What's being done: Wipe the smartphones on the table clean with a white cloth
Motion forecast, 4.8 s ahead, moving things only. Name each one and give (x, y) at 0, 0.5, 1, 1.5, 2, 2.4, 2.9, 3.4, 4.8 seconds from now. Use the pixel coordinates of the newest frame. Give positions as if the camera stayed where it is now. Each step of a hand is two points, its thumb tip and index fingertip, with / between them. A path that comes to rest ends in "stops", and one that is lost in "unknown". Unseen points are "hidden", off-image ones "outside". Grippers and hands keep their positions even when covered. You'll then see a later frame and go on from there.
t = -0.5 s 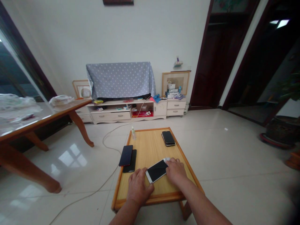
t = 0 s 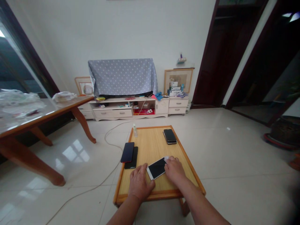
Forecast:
small white cloth: (166, 159) (157, 161) (148, 166) (148, 171) (152, 175) (153, 173) (157, 169) (154, 169) (149, 168)
left hand: (151, 182)/(147, 165) (151, 181)/(145, 163) (150, 179)/(142, 161) (152, 179)/(143, 162) (151, 181)/(145, 163) stops
right hand: (166, 166)/(164, 165) (158, 169)/(154, 166) (152, 173)/(148, 170) (153, 176)/(150, 177) (157, 177)/(153, 180) (157, 177)/(154, 180) (163, 170)/(161, 172) (157, 175)/(155, 175) (153, 170)/(150, 170)

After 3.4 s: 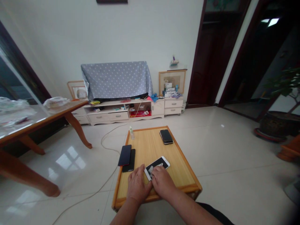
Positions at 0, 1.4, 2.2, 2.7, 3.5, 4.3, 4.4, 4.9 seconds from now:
small white cloth: (151, 170) (146, 169) (161, 164) (165, 162) (167, 160) (168, 160) (168, 158) (151, 167)
left hand: (149, 181)/(144, 166) (147, 180)/(143, 165) (148, 181)/(144, 166) (148, 179)/(143, 165) (148, 184)/(145, 168) (148, 177)/(148, 177) stops
right hand: (155, 176)/(152, 175) (150, 171)/(148, 171) (164, 166)/(162, 168) (169, 163)/(168, 164) (167, 157)/(168, 160) (169, 156)/(167, 158) (169, 154)/(167, 157) (153, 167)/(151, 168)

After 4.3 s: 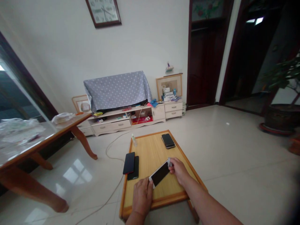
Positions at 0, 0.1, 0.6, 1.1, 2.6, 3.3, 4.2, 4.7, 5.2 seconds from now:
small white cloth: (170, 163) (170, 162) (154, 172) (162, 164) (152, 171) (150, 173) (160, 165) (154, 171) (169, 162)
right hand: (170, 159)/(169, 162) (170, 158)/(169, 161) (155, 172)/(153, 173) (163, 163)/(162, 166) (154, 170)/(154, 173) (153, 173)/(153, 176) (163, 165)/(162, 168) (155, 171)/(155, 175) (170, 159)/(168, 163)

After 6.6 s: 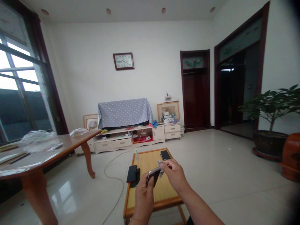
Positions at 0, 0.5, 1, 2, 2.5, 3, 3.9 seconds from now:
white smartphone: (154, 176) (153, 189) (157, 189) (153, 194) (152, 197) (149, 201) (155, 198)
small white cloth: (161, 166) (156, 185) (163, 183) (158, 188) (158, 192) (152, 198) (160, 195)
left hand: (153, 179)/(155, 174) (153, 195)/(154, 184) (155, 199)/(156, 188) (151, 204)/(152, 192) (150, 205)/(151, 194) (150, 207)/(151, 195) (151, 209)/(153, 201)
right hand: (162, 163)/(161, 167) (159, 182)/(157, 184) (165, 184)/(161, 186) (160, 188)/(158, 191) (160, 190)/(157, 193) (156, 196)/(153, 198) (161, 192)/(158, 194)

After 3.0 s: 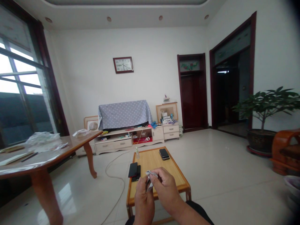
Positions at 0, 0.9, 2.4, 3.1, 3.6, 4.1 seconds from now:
white smartphone: (149, 181) (153, 179) (149, 180) (157, 187) (153, 173) (152, 174)
small white cloth: (150, 176) (157, 174) (157, 176) (162, 180) (164, 167) (161, 166)
left hand: (150, 185)/(150, 177) (150, 187)/(152, 181) (146, 175)/(143, 168) (152, 184)/(153, 185) (150, 178)/(150, 175) (149, 182)/(150, 177)
right hand: (154, 174)/(152, 176) (157, 172)/(156, 174) (156, 177)/(154, 173) (161, 184)/(159, 184) (169, 168)/(165, 162) (164, 172)/(159, 164)

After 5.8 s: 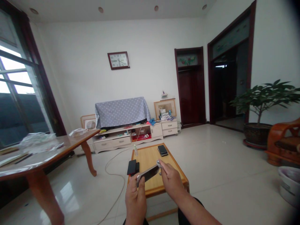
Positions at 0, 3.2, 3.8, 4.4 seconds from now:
white smartphone: (148, 174) hidden (151, 176) (155, 172)
small white cloth: (159, 164) (157, 163) (152, 169) (163, 174)
right hand: (161, 170)/(156, 161) (158, 167)/(155, 168) (156, 169)/(154, 170) (161, 165)/(161, 169)

